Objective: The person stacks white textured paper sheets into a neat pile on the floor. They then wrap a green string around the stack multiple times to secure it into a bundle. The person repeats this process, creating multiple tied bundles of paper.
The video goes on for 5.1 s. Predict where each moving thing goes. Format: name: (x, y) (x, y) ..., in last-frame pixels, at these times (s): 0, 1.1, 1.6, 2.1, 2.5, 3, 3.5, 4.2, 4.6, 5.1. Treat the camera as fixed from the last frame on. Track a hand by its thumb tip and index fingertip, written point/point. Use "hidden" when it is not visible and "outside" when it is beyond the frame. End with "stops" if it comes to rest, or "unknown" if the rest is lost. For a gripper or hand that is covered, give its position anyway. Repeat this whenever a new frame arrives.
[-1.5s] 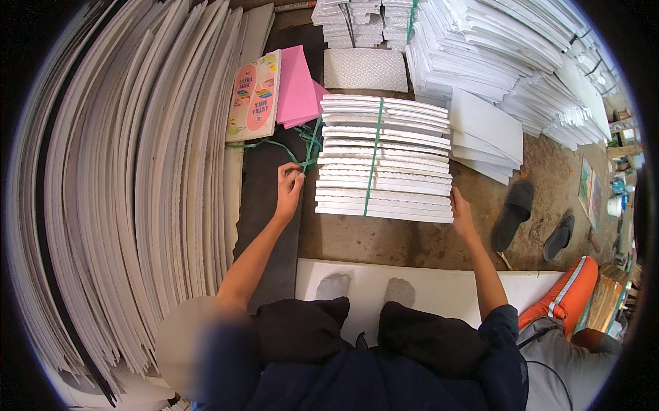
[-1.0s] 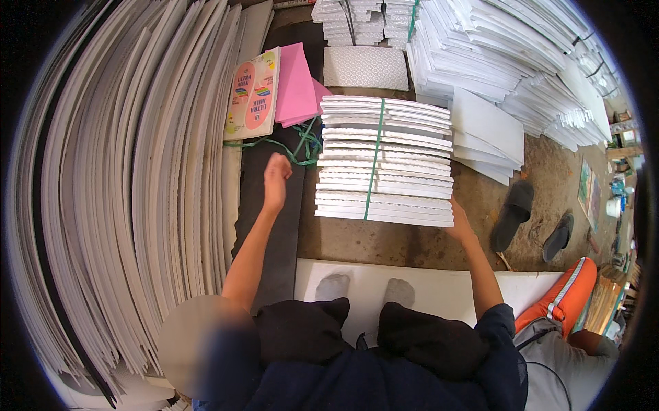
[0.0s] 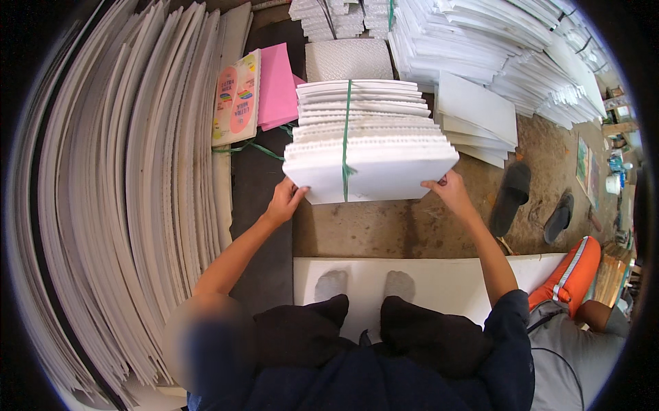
tied bundle of white textured sheets: (369, 142) (372, 158) (367, 155) (369, 156) (373, 167) (377, 187) (366, 156) (373, 155) stops
length of green string: (259, 149) (259, 149) (259, 149) (259, 149) (259, 149) (259, 149) (259, 149) (259, 149) (259, 149) (227, 169)
tangle of green strings: (287, 132) (287, 132) (287, 132) (287, 132) (287, 132) (287, 132) (287, 132) (287, 132) (287, 132) (281, 158)
left hand: (308, 189)/(307, 178) (303, 191)/(314, 192) (295, 194)/(298, 200) (300, 197)/(328, 208) (315, 203)/(337, 203) (316, 224)/(336, 221) (300, 170)/(302, 165) (311, 156)/(294, 136) (284, 166)/(282, 150) (267, 153)/(261, 158)
right hand: (424, 183)/(431, 172) (425, 210)/(428, 212) (450, 189)/(444, 197) (394, 96)/(397, 87) (365, 117)/(373, 103) (396, 179)/(396, 150) (385, 199)/(383, 173) (375, 137)/(379, 108) (370, 135)/(378, 106) (358, 150)/(361, 121)

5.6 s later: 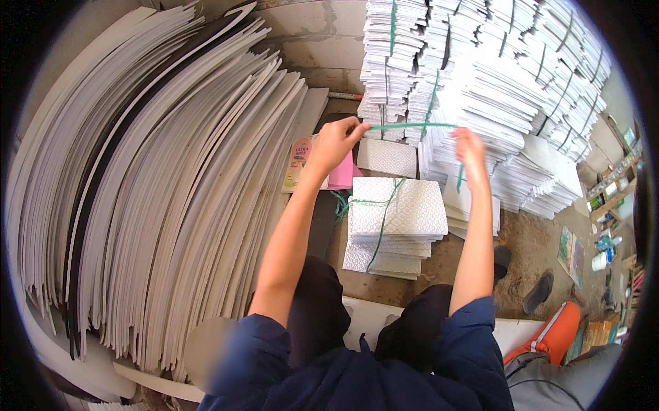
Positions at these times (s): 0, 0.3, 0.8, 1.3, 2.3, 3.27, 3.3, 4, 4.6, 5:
length of green string: (414, 125) (437, 172) (426, 174) (488, 179) (481, 195) (419, 198) (417, 198) (407, 213) (470, 168) (466, 168)
tangle of green strings: (341, 204) (341, 204) (341, 204) (341, 204) (341, 204) (345, 190) (344, 190) (335, 195) (343, 207) (343, 207)
left hand: (366, 127)/(354, 137) (366, 135)/(366, 152) (413, 171)/(412, 181) (311, 136)/(320, 140) (375, 144)/(374, 156) (375, 196)/(375, 189) (374, 196)/(374, 189) (374, 197)/(369, 192) (340, 166)/(338, 167) (390, 165)/(395, 172)
right hand: (461, 137)/(454, 141) (504, 194)/(506, 195) (440, 176)/(438, 170) (505, 181)/(496, 178) (535, 203)/(530, 201) (416, 203)/(420, 196) (416, 204)/(420, 199) (403, 219)/(408, 220) (489, 181)/(483, 185) (470, 168)/(463, 171)

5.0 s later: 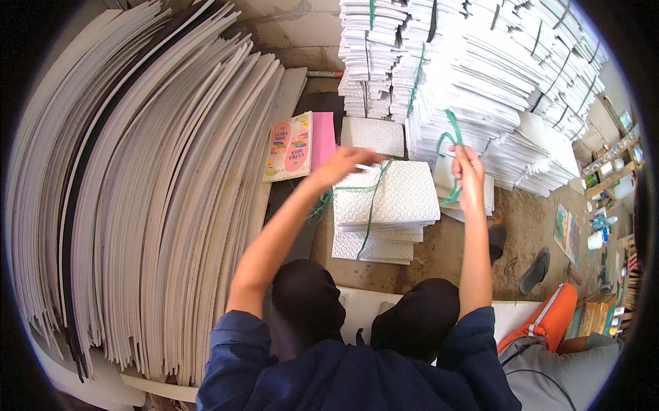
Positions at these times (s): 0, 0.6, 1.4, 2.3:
length of green string: (454, 149) (408, 162) (412, 175) (412, 175)
left hand: (368, 149)/(375, 156) (408, 142)/(406, 141) (413, 160)/(409, 147) (405, 176)/(401, 184)
right hand: (458, 148)/(451, 152) (430, 146)/(439, 137) (421, 157)/(431, 139) (438, 145)/(426, 139)

